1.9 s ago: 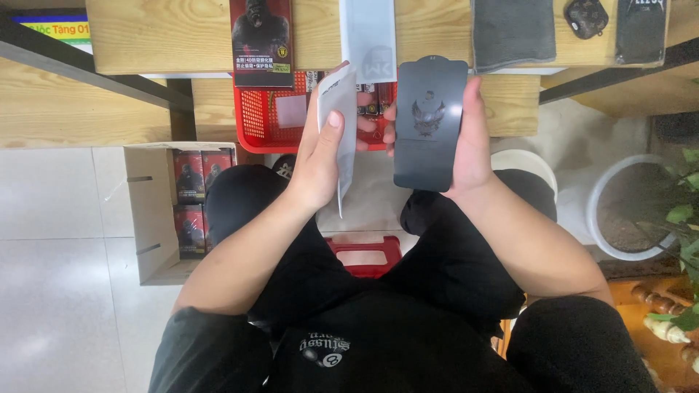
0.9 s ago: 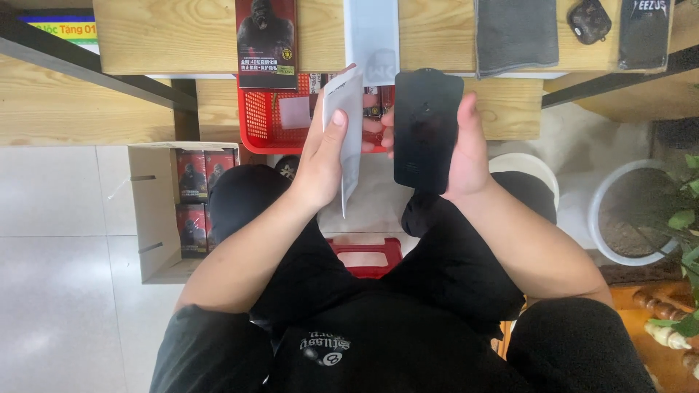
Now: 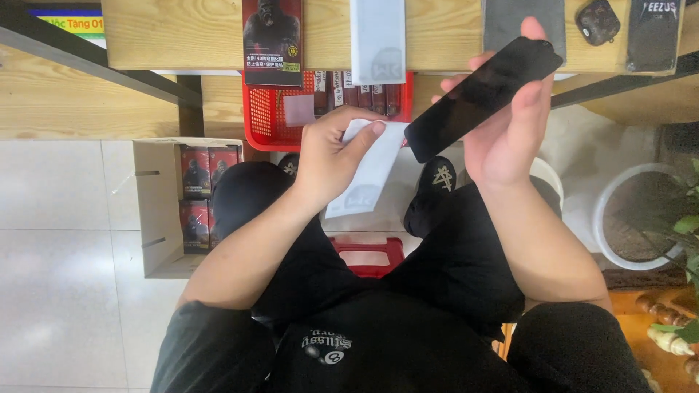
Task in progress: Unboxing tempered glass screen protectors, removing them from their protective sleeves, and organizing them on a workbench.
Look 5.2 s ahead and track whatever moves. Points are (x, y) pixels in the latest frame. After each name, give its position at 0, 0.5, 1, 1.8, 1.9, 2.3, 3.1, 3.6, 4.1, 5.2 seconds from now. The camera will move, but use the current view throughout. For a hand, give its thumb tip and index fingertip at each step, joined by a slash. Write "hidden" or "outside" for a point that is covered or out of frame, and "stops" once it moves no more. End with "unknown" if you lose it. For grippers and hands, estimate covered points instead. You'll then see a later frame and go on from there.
black tempered glass screen protector: (482, 99) (464, 93) (459, 96) (459, 95) (458, 97) (456, 97) (436, 111) (387, 107) hidden hidden
white protective sleeve: (366, 167) (372, 148) (369, 142) (369, 141) (369, 142) (368, 141) (382, 151) (376, 161) (376, 161) (385, 162)
left hand: (381, 126)/(385, 119) (383, 130)/(388, 123) (386, 133)/(391, 124) (382, 133)/(387, 124) (380, 131)/(385, 126) (382, 133)/(385, 126) (396, 143)/(405, 127) (365, 111)/(387, 122) (370, 109)/(392, 117) (403, 140)/(399, 127)
right hand: (534, 84)/(528, 24) (515, 72)/(502, 47) (510, 70)/(491, 56) (506, 74)/(492, 59) (508, 74)/(490, 59) (504, 76)/(486, 63) (432, 102)/(472, 70) (392, 135)/(397, 100) (392, 134)/(390, 117) (399, 136)/(402, 126)

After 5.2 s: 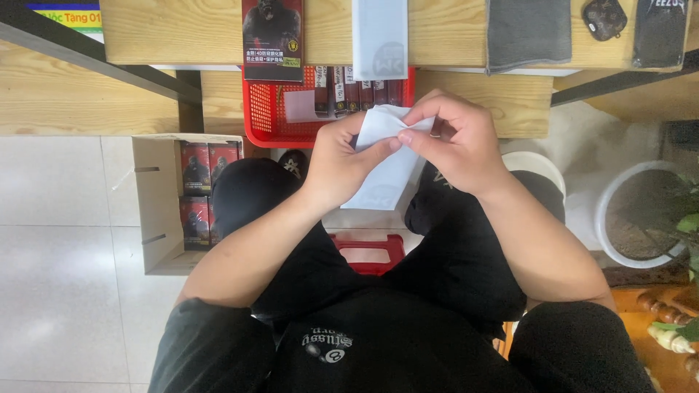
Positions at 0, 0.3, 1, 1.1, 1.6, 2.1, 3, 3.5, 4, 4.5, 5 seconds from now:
white protective sleeve: (387, 160) (386, 159) (347, 130) (346, 130) (383, 163) (386, 168) (368, 82) (267, 12) (274, 6) (272, 2) (270, 10)
white protective sleeve: (380, 33) (380, 33) (380, 33) (380, 33) (380, 33) (380, 33) (380, 33) (380, 33) (385, 22) (387, 24) (392, 49)
left hand: (405, 138)/(402, 124) (403, 134)/(401, 120) (297, 69)/(297, 113) (293, 71)/(325, 81) (388, 119)/(387, 120) (392, 121)/(396, 131) (350, 100)/(321, 51) (269, 37)/(255, 8) (310, 38)/(262, 10) (309, 29)/(263, 8) (359, 17)/(333, 6)
right hand: (401, 133)/(404, 123) (413, 118)/(416, 101) (359, 183)/(371, 206) (359, 184)/(371, 207) (391, 132)/(389, 160) (403, 119)/(403, 130) (376, 123)/(371, 139) (385, 65)/(410, 27) (374, 59)/(410, 16) (412, 51)/(418, 26) (412, 81)/(412, 68)

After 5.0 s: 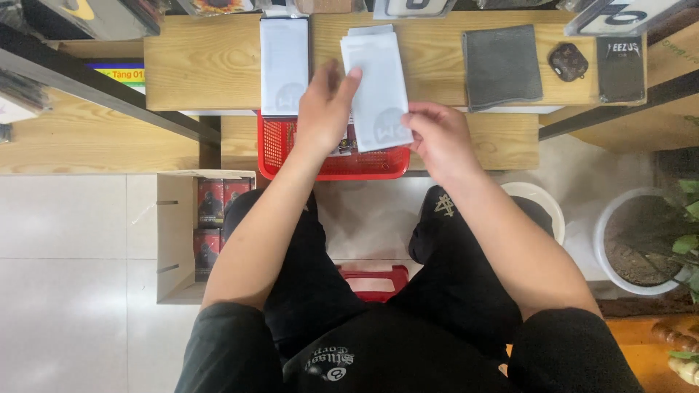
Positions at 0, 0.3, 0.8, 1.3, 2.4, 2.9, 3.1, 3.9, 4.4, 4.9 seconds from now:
white protective sleeve: (377, 92) (352, 96) (352, 107) (350, 129) (408, 194) (387, 181) (382, 187) (356, 149) (349, 146) (321, 129)
black tempered glass screen protector: hidden hidden hidden (350, 66) (469, 104) (401, 162) (398, 172) (374, 162) (365, 156) (341, 140)
left hand: (355, 69)/(335, 61) (344, 74)/(392, 75) (335, 94)/(405, 117) (338, 110)/(372, 110) (407, 194)/(452, 188) (375, 146)/(435, 166) (372, 140)/(427, 163) (342, 129)/(398, 131) (332, 124)/(374, 123) (303, 110)/(365, 114)
right hand: (402, 118)/(402, 107) (380, 141)/(376, 141) (357, 166)/(362, 178) (383, 159)/(377, 160) (546, 42)/(482, 41) (438, 97)/(395, 107) (426, 109)/(384, 116) (400, 141)/(381, 99) (386, 172)/(358, 127) (362, 232)/(325, 191)

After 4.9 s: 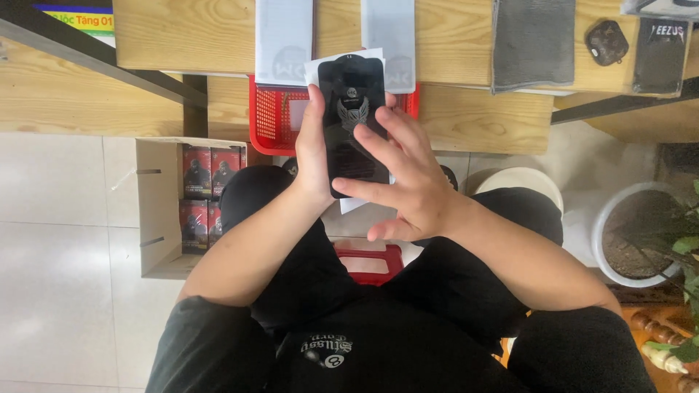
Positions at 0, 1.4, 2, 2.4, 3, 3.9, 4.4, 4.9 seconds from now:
white protective sleeve: (349, 133) (348, 131) (372, 156) (379, 166) (362, 142) (383, 164) (375, 149) (372, 145)
black tempered glass screen protector: (355, 127) (354, 127) (380, 150) (387, 163) (366, 135) (392, 161) (381, 145) (377, 141)
left hand: (310, 86)/(386, 96) (311, 88)/(352, 51) (344, 104)/(402, 81) (366, 115)/(418, 97) (329, 90)/(377, 65) (374, 120)/(403, 95) (350, 111)/(393, 76) (348, 94)/(391, 72)
right hand: (374, 237)/(332, 185) (367, 253)/(326, 202) (395, 197)/(356, 142) (429, 158)/(396, 92) (371, 227)/(330, 179) (407, 161)/(396, 91) (419, 138)/(413, 69) (417, 148)/(412, 69)

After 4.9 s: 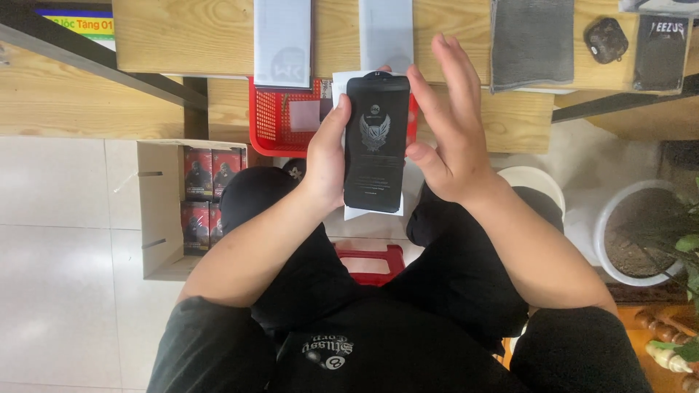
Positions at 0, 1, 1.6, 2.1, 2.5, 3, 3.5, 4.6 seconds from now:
white protective sleeve: (370, 146) (324, 110) (341, 124) (335, 121) (333, 123) (337, 127) (343, 137) (391, 124)
black tempered glass screen protector: (376, 142) (319, 99) (349, 111) (335, 108) (330, 108) (338, 110) (364, 117) (415, 119)
left hand: (345, 95)/(389, 73) (269, 64)/(291, 21) (299, 77)/(320, 41) (279, 68)/(320, 39) (275, 68)/(318, 39) (282, 68)/(325, 45) (338, 91)/(347, 53) (428, 171)/(395, 78)
right hand: (415, 149)/(410, 70) (410, 213)/(367, 157) (389, 236)/(353, 178) (407, 219)/(369, 162) (414, 211)/(387, 147) (399, 225)/(370, 166) (396, 229)/(360, 176) (409, 140)/(410, 79)

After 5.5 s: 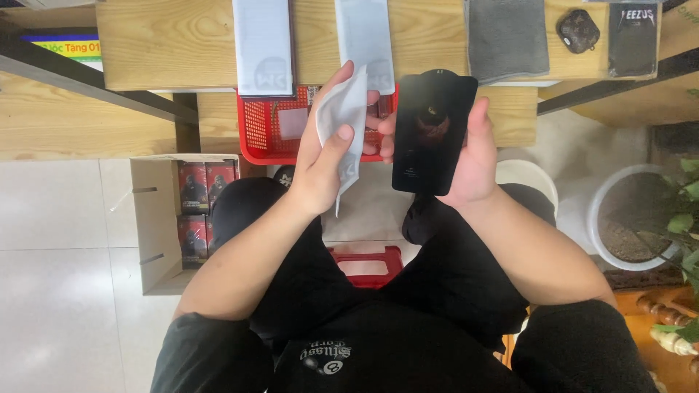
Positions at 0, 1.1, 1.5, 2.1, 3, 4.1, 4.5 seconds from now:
white protective sleeve: (345, 131) (347, 134) (349, 130) (359, 133) (367, 158) (365, 140) (363, 144)
black tempered glass screen protector: (431, 133) (438, 126) (432, 125) (432, 129) (425, 128) (456, 93) (451, 98)
left hand: (348, 130)/(352, 68) (344, 124)/(350, 72) (349, 116)/(360, 68) (344, 110)/(377, 122) (384, 134)/(387, 118) (384, 135)/(382, 131) (383, 138)/(383, 132)
right hand: (483, 102)/(397, 97) (487, 91)/(409, 90) (482, 89)/(399, 97) (477, 111)/(400, 96) (450, 129)/(441, 58) (507, 63)/(489, 46) (496, 69)/(480, 62)

